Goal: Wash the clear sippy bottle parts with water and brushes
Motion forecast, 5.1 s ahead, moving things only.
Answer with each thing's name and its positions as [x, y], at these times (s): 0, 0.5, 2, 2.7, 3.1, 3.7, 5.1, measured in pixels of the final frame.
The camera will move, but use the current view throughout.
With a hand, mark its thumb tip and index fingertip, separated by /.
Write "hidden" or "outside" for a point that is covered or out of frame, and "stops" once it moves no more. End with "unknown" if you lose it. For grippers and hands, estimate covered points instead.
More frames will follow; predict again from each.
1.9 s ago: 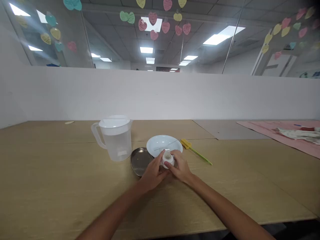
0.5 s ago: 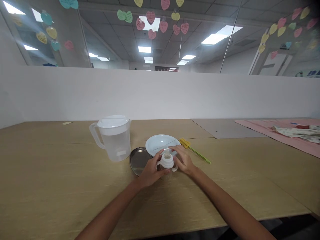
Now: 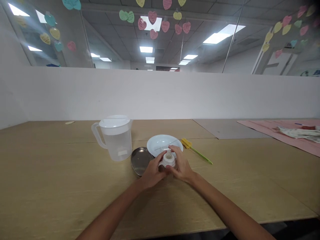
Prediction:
white screw collar ring: [169, 159] [168, 159] [172, 147] [183, 139] [189, 137] [182, 139] hidden
thin straw with white weight: hidden hidden hidden [173, 152] [173, 143] [170, 144] hidden
clear silicone nipple: [169, 154] [168, 153] hidden [188, 134] [192, 135] [189, 136] hidden
right hand: [168, 166]/[170, 147] [175, 160]/[174, 145] [175, 148]/[171, 145] [188, 139]/[181, 137] [192, 137]/[190, 135] [185, 141]/[184, 138] unknown

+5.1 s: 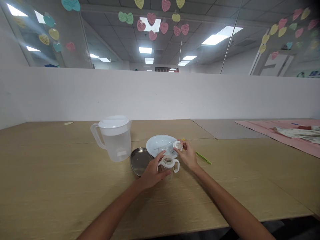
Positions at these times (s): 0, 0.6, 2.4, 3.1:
translucent pitcher with white lid: [117, 139] [117, 139] hidden [124, 131]

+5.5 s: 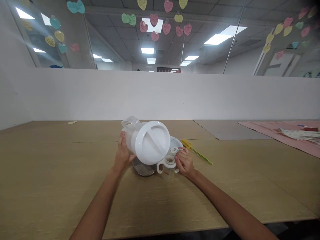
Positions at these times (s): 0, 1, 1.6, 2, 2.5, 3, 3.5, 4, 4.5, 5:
translucent pitcher with white lid: hidden [148, 140] [118, 130] [118, 132] [118, 134] stops
yellow sponge brush with green handle: [194, 150] [194, 150] [194, 150] [194, 150] [194, 150] [194, 150] [195, 145] [195, 129] [180, 134] [175, 141]
right hand: [176, 159]/[177, 164] [176, 158]/[177, 164] [176, 158]/[177, 164] [176, 158]/[178, 164] [178, 157]/[175, 160] [192, 151]/[195, 149] [194, 152]/[196, 153] [196, 141]/[194, 137] [183, 147]/[181, 142] [180, 150]/[177, 147]

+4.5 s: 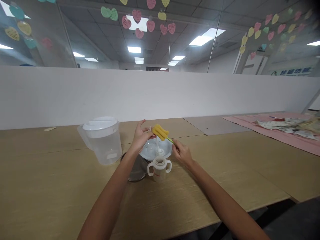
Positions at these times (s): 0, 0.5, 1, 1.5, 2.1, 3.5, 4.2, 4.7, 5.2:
yellow sponge brush with green handle: [165, 135] [160, 144] [169, 135] [165, 137] [163, 138] [154, 137] [157, 137] [159, 135] [153, 135]
thin straw with white weight: hidden [147, 138] [145, 141] [132, 151] [134, 168] [126, 168] stops
clear dome bottle cap: hidden hidden hidden hidden hidden [156, 138] [159, 133] [162, 137] [159, 132]
left hand: [155, 132]/[147, 121] [151, 125]/[145, 119] [153, 129]/[150, 123] [134, 139]/[139, 132] [134, 156]/[135, 154] [159, 144]/[156, 137] [157, 138]/[160, 127] [161, 143]/[166, 131] [157, 139]/[161, 124]
right hand: [174, 146]/[171, 142] [171, 150]/[168, 147] [176, 145]/[172, 141] [175, 147]/[171, 143] [175, 147]/[172, 144] [174, 150]/[172, 147] [175, 148]/[175, 154] [178, 145]/[177, 152] [178, 148]/[176, 151]

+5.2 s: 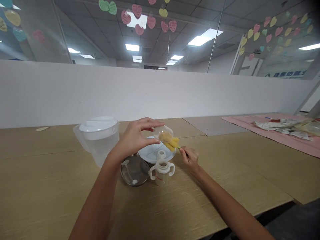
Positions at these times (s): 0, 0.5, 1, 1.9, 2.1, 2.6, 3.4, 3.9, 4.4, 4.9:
yellow sponge brush with green handle: [173, 143] [171, 144] [169, 145] [168, 146] [166, 146] [163, 143] [166, 139] [167, 138] [168, 139] [164, 144]
clear dome bottle cap: [164, 134] [161, 139] [162, 141] [162, 143] [157, 139] [136, 141] hidden hidden hidden [133, 158]
clear silicone nipple: hidden hidden hidden hidden hidden hidden hidden hidden [151, 148] [152, 139]
left hand: [162, 141]/[166, 126] [161, 148]/[163, 131] [164, 149]/[167, 133] [163, 153]/[165, 137] [159, 147]/[161, 132] [137, 147]/[139, 136] [142, 153]/[141, 150] [156, 150]/[157, 151] [151, 147]/[151, 148] [150, 138]/[150, 138]
right hand: [181, 150]/[179, 153] [180, 149]/[178, 153] [178, 152]/[177, 156] [177, 151]/[177, 156] [176, 152]/[175, 156] [174, 149]/[176, 153] [176, 147]/[178, 150] [177, 146]/[179, 150] [177, 147]/[179, 150] [175, 150]/[177, 153]

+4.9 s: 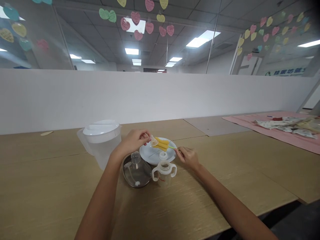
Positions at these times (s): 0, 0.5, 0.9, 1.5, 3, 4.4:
white screw collar ring: [163, 155] [163, 155] [163, 155] [163, 155] [163, 155] [159, 136]
clear silicone nipple: [153, 141] [151, 141] [150, 142] [150, 145] [141, 168] [141, 168]
left hand: [151, 139]/[152, 139] [149, 140]/[147, 141] [149, 139]/[143, 143] [149, 140]/[141, 148] [160, 157]/[164, 155] [159, 138]/[160, 131]

